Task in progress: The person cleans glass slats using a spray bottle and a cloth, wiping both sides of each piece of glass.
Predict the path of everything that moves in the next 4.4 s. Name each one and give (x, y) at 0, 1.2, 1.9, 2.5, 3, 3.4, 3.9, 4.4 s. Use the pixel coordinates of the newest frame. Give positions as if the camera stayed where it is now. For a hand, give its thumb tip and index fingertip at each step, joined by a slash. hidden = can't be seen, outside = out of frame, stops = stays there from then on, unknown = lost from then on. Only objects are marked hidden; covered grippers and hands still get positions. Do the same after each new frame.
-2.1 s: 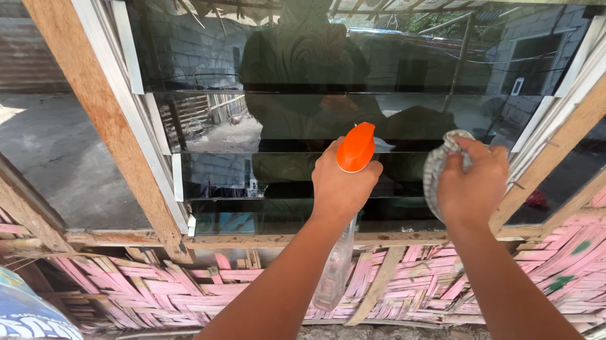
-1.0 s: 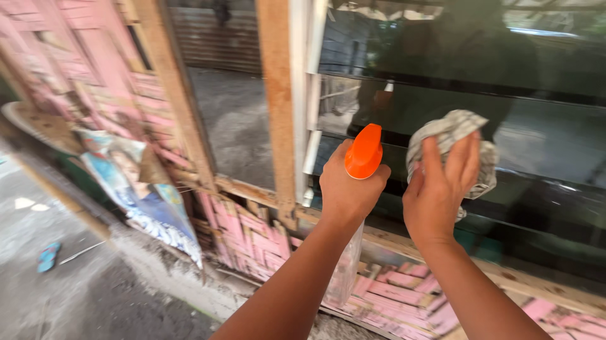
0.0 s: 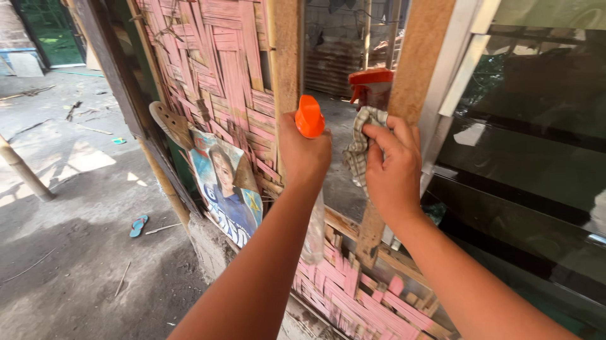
clear spray bottle with orange nozzle: (312, 184) (269, 103) (272, 109) (272, 104) (269, 109) stops
checked cloth: (367, 144) (329, 83) (328, 89) (330, 90) (351, 134) (511, 176) (569, 242) (543, 263)
left hand: (323, 129)/(304, 115) (275, 52)/(266, 41) (277, 67)/(276, 49) (276, 77)/(254, 49) (297, 130)/(263, 104) (434, 185)/(444, 158) (548, 252)/(559, 219) (538, 250)/(519, 245)
right hand: (373, 144)/(366, 131) (332, 91)/(327, 66) (328, 94)/(325, 68) (331, 97)/(326, 72) (365, 137)/(352, 118) (511, 183)/(513, 166) (602, 263)/(603, 237) (601, 270)/(558, 271)

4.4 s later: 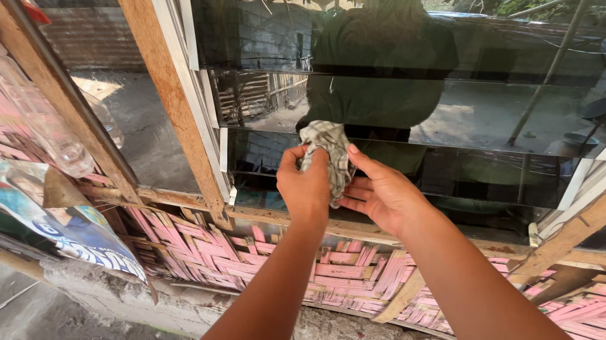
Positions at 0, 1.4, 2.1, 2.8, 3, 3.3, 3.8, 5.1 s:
checked cloth: (327, 159) (264, 161) (303, 162) (308, 161) (279, 160) (298, 164) (298, 164) (438, 178)
left hand: (319, 150)/(313, 151) (290, 136)/(253, 135) (334, 160)/(304, 138) (342, 167)/(318, 140) (311, 158)/(284, 135) (328, 154)/(292, 136) (328, 156)/(296, 136) (365, 190)/(343, 142)
right hand: (351, 147)/(340, 160) (427, 181)/(441, 156) (392, 206)/(422, 152) (390, 213)/(420, 153) (392, 214)/(417, 155) (393, 214)/(419, 154) (386, 213)/(418, 155) (400, 188)/(431, 161)

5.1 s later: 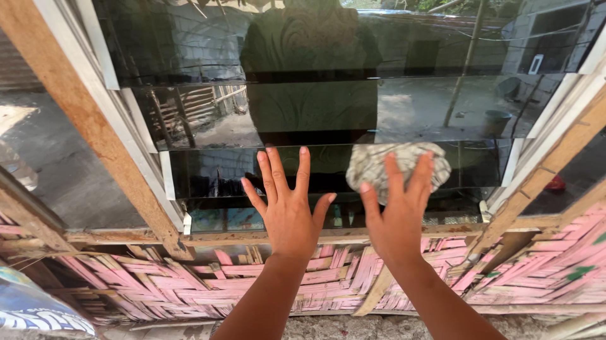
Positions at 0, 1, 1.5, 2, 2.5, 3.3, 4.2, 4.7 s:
checked cloth: (398, 170) (467, 164) (469, 166) (424, 166) (439, 163) (414, 163) (356, 173) (302, 169)
left hand: (331, 193)/(302, 149) (319, 195)/(303, 150) (310, 195)/(303, 148) (310, 194)/(303, 149) (310, 199)/(304, 149) (305, 203)/(288, 152) (231, 211)/(214, 170) (192, 220)/(176, 179)
right hand: (365, 186)/(389, 155) (441, 159)/(485, 141) (439, 163)/(479, 137) (388, 178)/(411, 145) (402, 169)/(430, 137) (379, 179)/(399, 144) (319, 180)/(344, 144) (275, 185)/(283, 148)

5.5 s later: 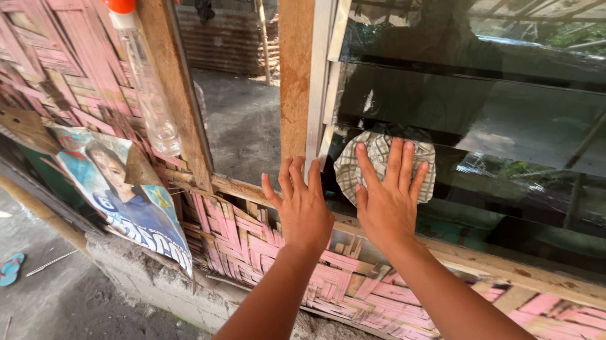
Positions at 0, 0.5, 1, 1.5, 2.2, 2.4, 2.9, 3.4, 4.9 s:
checked cloth: (383, 168) (393, 171) (434, 214) (482, 239) (481, 239) (431, 228) (493, 244) (487, 245) (561, 269)
left hand: (311, 198)/(315, 160) (333, 209)/(338, 173) (356, 232)/(362, 191) (377, 235)/(384, 189) (367, 223)/(375, 192) (369, 220)/(372, 192) (368, 219)/(372, 191) (360, 219)/(367, 191) (449, 255)/(444, 215)
right hand: (359, 186)/(359, 145) (379, 199)/(361, 158) (427, 242)/(403, 212) (460, 242)/(473, 217) (455, 233)/(470, 212) (407, 232)/(407, 203) (466, 235)/(477, 215) (459, 243)/(468, 219) (537, 261)/(541, 238)

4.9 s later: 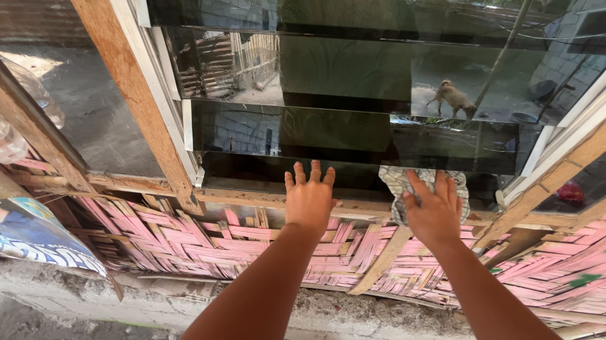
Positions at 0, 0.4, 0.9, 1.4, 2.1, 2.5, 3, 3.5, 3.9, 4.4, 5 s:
checked cloth: (423, 194) (405, 194) (418, 195) (459, 197) (403, 194) (432, 194) (373, 195) (369, 189) (308, 185) (310, 183) (290, 181)
left hand: (337, 203)/(329, 168) (339, 206)/(330, 170) (320, 200)/(328, 168) (320, 198)/(328, 168) (319, 199)/(327, 168) (320, 196)/(327, 168) (328, 201)/(326, 168) (407, 211)/(401, 174) (336, 193)/(335, 165) (336, 204)/(338, 165) (313, 201)/(312, 167)
right hand: (406, 191)/(409, 171) (390, 193)/(390, 172) (398, 194)/(405, 172) (433, 192)/(444, 172) (383, 197)/(389, 174) (412, 195)/(418, 174) (357, 192)/(352, 174) (419, 222)/(416, 173) (411, 209)/(414, 178) (410, 206)/(413, 177) (351, 204)/(345, 170)

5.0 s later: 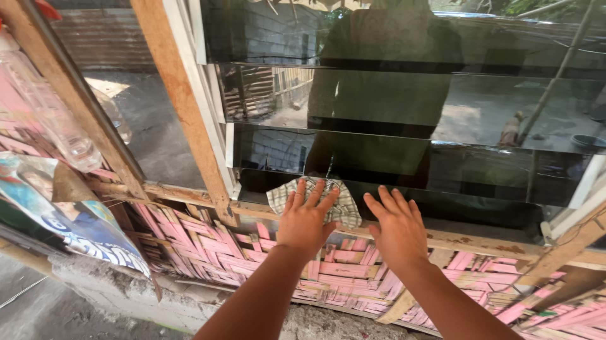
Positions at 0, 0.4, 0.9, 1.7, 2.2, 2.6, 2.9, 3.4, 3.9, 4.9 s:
checked cloth: (313, 201) (269, 192) (255, 191) (291, 194) (265, 193) (316, 198) (285, 196) (246, 184) (269, 158) (268, 162)
left hand: (335, 222)/(335, 188) (303, 197)/(295, 177) (286, 189)/(279, 174) (320, 200)/(312, 179) (299, 193)/(290, 175) (344, 206)/(340, 184) (316, 202)/(313, 183) (228, 176)/(231, 185) (288, 146)/(260, 132) (292, 145)/(251, 135)
right hand: (373, 226)/(367, 192) (374, 221)/(368, 195) (378, 219)/(369, 195) (378, 220)/(369, 195) (378, 221)/(369, 196) (378, 221)/(369, 196) (377, 223)/(368, 197) (361, 213)/(359, 205) (399, 187)/(392, 155) (410, 193)/(409, 156)

